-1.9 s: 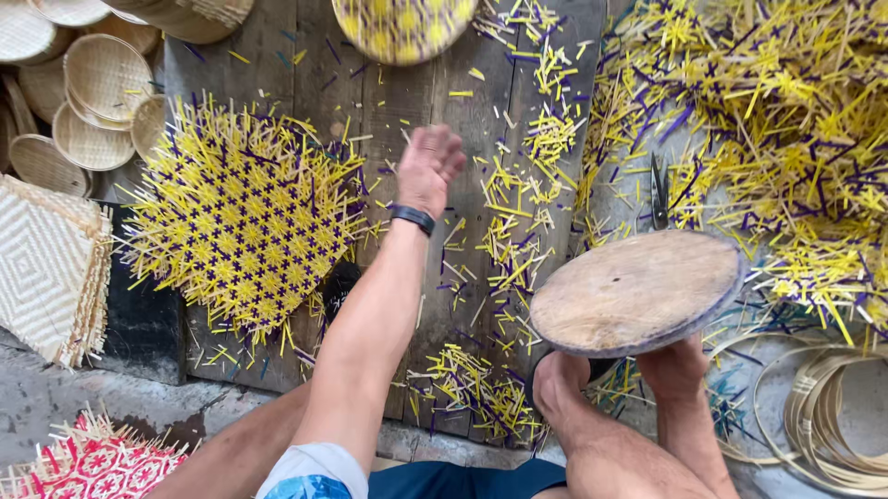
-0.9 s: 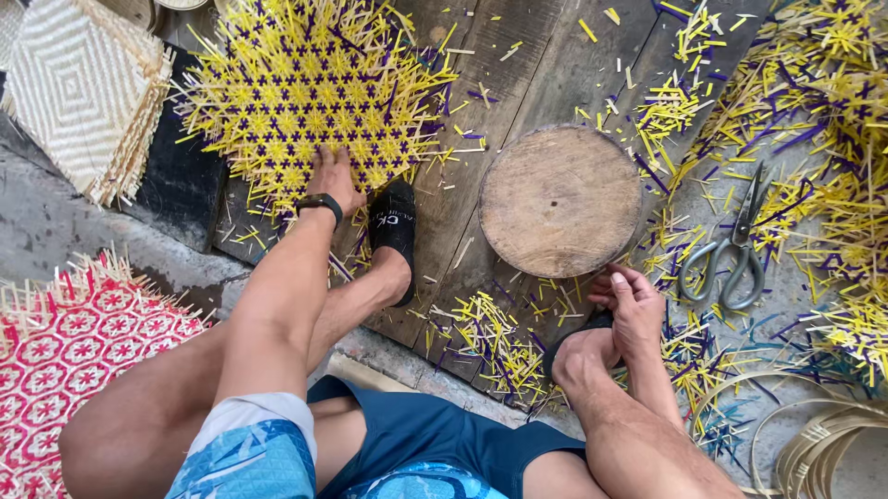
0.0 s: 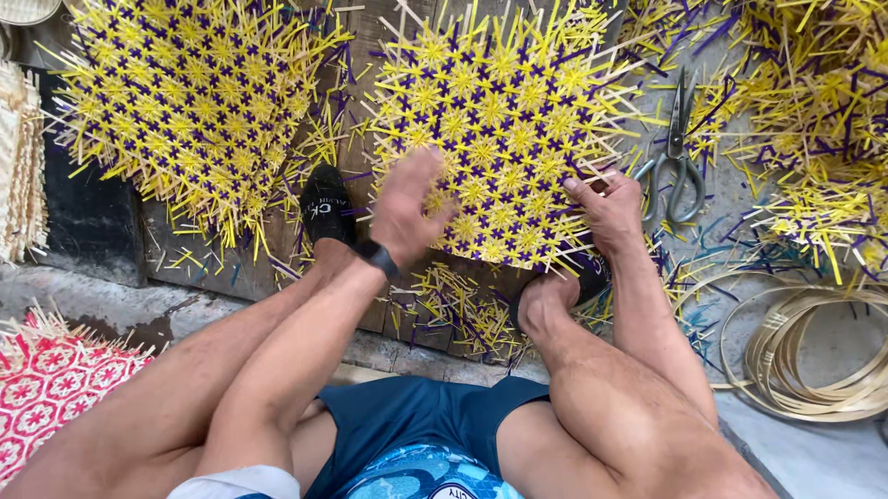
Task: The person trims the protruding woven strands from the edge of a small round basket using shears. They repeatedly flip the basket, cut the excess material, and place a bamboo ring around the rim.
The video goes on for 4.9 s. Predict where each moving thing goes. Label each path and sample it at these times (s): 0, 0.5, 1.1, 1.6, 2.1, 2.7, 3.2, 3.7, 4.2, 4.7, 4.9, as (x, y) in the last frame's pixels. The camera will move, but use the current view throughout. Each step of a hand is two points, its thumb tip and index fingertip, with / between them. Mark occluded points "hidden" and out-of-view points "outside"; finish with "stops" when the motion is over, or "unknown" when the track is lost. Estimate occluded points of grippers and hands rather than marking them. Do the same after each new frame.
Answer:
yellow and purple woven basket mat: (493, 146) (488, 147) (495, 134) (495, 124) (501, 144) (479, 200) stops
thin bamboo ring: hidden hidden hidden (743, 337) (743, 344) (815, 422) (584, 211) (558, 267) (523, 146) (512, 139) (501, 138)
left hand: (447, 210)/(429, 168) (410, 154)/(374, 116) (456, 231)/(498, 176) (453, 235)/(497, 171) (493, 208)/(507, 145) (712, 374)/(764, 331) (371, 65)/(390, 127) (453, 123)/(425, 168) (343, 87)/(375, 134) (343, 91)/(372, 121) (365, 121)/(378, 95)
right hand: (567, 185)/(572, 178) (567, 182)/(571, 177) (609, 190)/(627, 176) (706, 336)/(727, 334) (686, 353)/(701, 350) outside outside/(797, 210) (780, 199)/(735, 265) (745, 181)/(670, 198) (684, 185)/(644, 170) (624, 162)/(637, 138)

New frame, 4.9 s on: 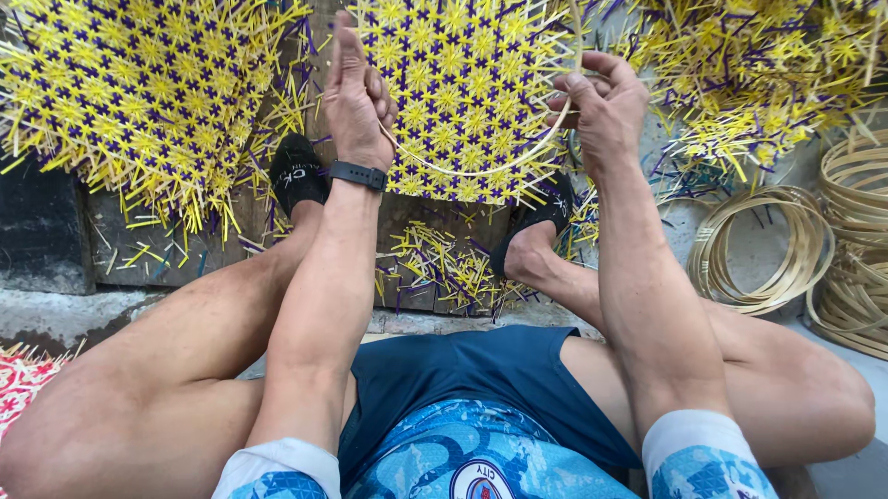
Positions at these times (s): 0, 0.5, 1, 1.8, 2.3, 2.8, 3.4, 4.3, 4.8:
yellow and purple woven basket mat: (465, 94) (452, 109) (450, 112) (449, 113) (460, 98) (448, 74) (454, 87) (518, 26) (453, 121)
thin bamboo ring: (469, 62) (450, 107) (448, 108) (449, 110) (451, 101) (452, 91) (452, 107) (503, 44) (447, 119)
left hand: (346, 50)/(355, 29) (375, 107)/(365, 94) (375, 106)/(369, 94) (379, 110)/(368, 102) unknown
right hand: (572, 75)/(578, 57) (524, 109)/(529, 78) (520, 106)/(526, 96) (517, 106)/(524, 96) (426, 167)/(415, 111) (467, 60)/(482, 27) (478, 7)/(486, 56) (775, 38)/(781, 52) (585, 150)/(611, 133)

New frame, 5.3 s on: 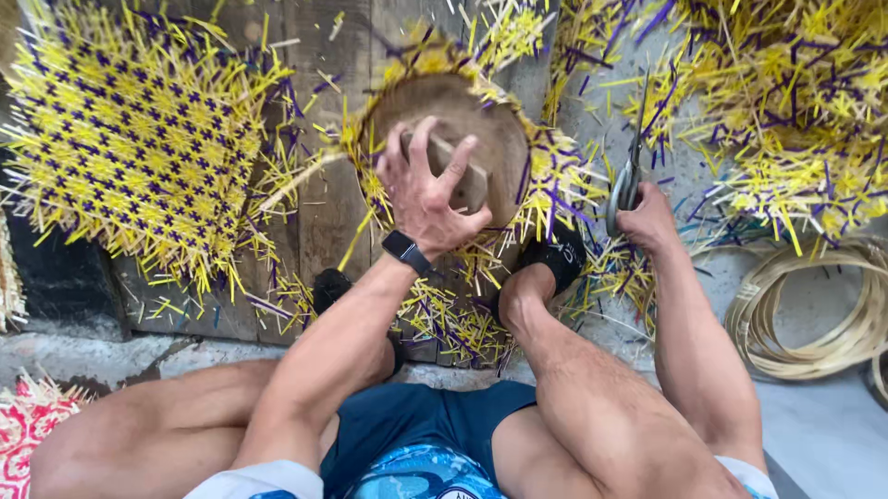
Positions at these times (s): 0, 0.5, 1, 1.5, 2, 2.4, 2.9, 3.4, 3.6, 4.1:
round wooden mold with handle: (447, 155) (462, 154) (475, 158) (476, 164) (479, 166) (476, 175) (478, 179) (474, 188) stops
yellow and purple woven basket mat: (451, 159) (464, 159) (471, 164) (472, 168) (473, 169) (470, 177) (474, 181) stops
metal shears: (631, 173) (567, 176) (557, 159) (557, 148) (571, 158) (563, 148) (558, 143) (564, 150) (561, 139) (575, 144)
thin bamboo ring: (447, 155) (461, 156) (472, 160) (473, 164) (475, 167) (472, 174) (476, 179) stops
left hand: (480, 210)/(474, 147) (497, 186)/(452, 120) (497, 195)/(466, 125) (487, 208)/(480, 133) (478, 214)/(489, 142) (469, 223)/(499, 153) (471, 218)/(475, 143) (446, 224)/(495, 162) (441, 223)/(500, 165) (506, 182)/(413, 151)
right hand: (604, 207)/(622, 200) (561, 203)/(591, 182) (568, 184)/(599, 170) (580, 178)/(605, 163) (590, 168)/(607, 160) (587, 161)/(604, 149) (586, 171)/(609, 151) (585, 169)/(607, 150) (576, 174)/(607, 144) (572, 177)/(607, 142)

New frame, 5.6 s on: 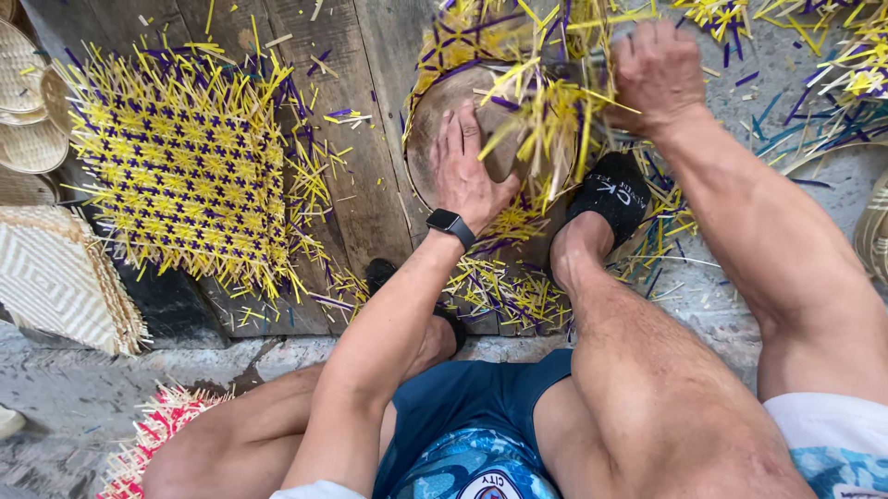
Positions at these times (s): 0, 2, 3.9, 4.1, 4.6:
metal shears: (594, 67) hidden (723, 110) (732, 95) (721, 110)
left hand: (513, 174)/(465, 99) (482, 199)/(529, 138) outside (506, 36)/(488, 29) (518, 44)/(506, 27)

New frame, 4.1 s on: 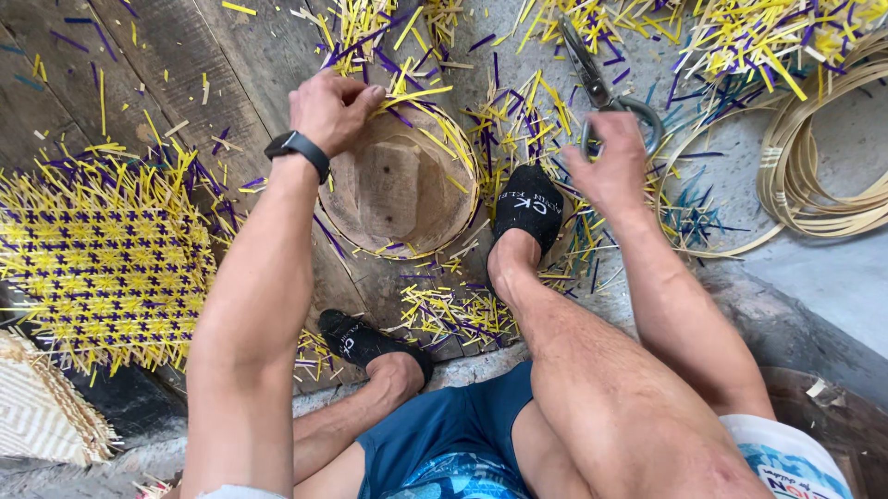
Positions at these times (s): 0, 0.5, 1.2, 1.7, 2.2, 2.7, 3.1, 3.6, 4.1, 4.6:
round wooden mold with handle: (394, 180) (409, 182) (409, 176) (417, 157) (411, 156) (410, 157) (394, 173) (504, 126) (570, 106) (383, 135)
yellow and purple woven basket mat: (394, 182) (409, 185) (410, 177) (418, 160) (412, 158) (409, 158) (380, 176) (311, 177) outside hidden
thin bamboo ring: (394, 180) (409, 182) (409, 176) (417, 158) (411, 156) (409, 157) (379, 173) (311, 177) outside hidden
left hand: (388, 84)/(372, 80) (402, 88)/(388, 74) (332, 169)/(325, 166) (400, 225)/(404, 222) (328, 158)/(315, 150) (349, 87)/(338, 81) (293, 164)/(319, 184) (232, 224)/(259, 204) (194, 98)/(230, 84) (281, 156)/(310, 159)
right hand: (556, 153)/(577, 124) (475, 165)/(483, 162) (481, 177)/(483, 172) (477, 189)/(477, 192) (486, 161)/(515, 130) (418, 201)/(460, 130) (379, 218)/(443, 138) (522, 163)/(519, 106) (589, 147)/(579, 105) (463, 140)/(432, 135)

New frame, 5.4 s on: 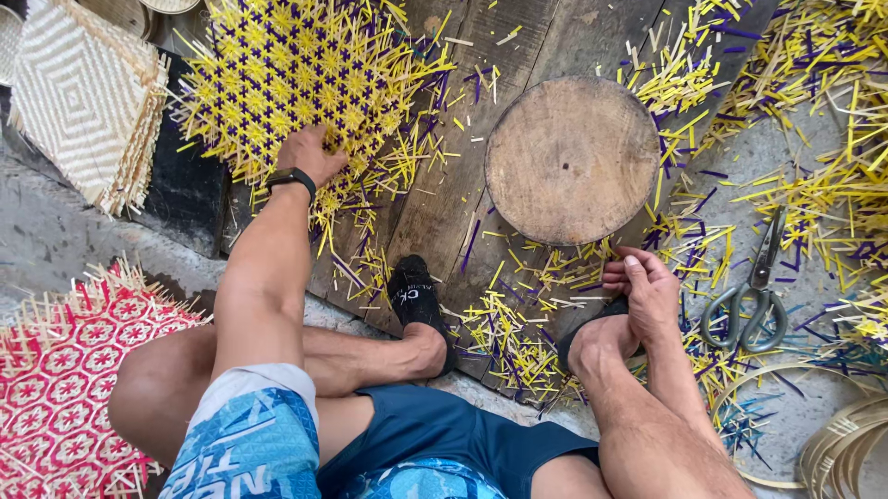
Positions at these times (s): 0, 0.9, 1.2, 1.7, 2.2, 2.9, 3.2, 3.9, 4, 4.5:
yellow and purple woven basket mat: (298, 80) (597, 157) (589, 154) (582, 182) (623, 247) stops
thin bamboo ring: hidden hidden hidden hidden outside outside outside outside outside (581, 411)
left hand: (339, 151)/(324, 132) (495, 192)/(479, 156) (484, 148)/(476, 133) (475, 162)/(464, 148) (426, 137)/(390, 91) (413, 120)/(385, 74) (411, 119)/(380, 81) (781, 420)/(789, 380) (763, 421)/(752, 399) (556, 222)/(573, 292)
right hand: (629, 258)/(619, 251) (643, 220)/(653, 206) (644, 219)/(653, 213) (635, 229)/(644, 223) (826, 427)/(869, 447) (817, 465)/(852, 479) (861, 477)/(863, 487) outside outside (531, 372)/(562, 351)

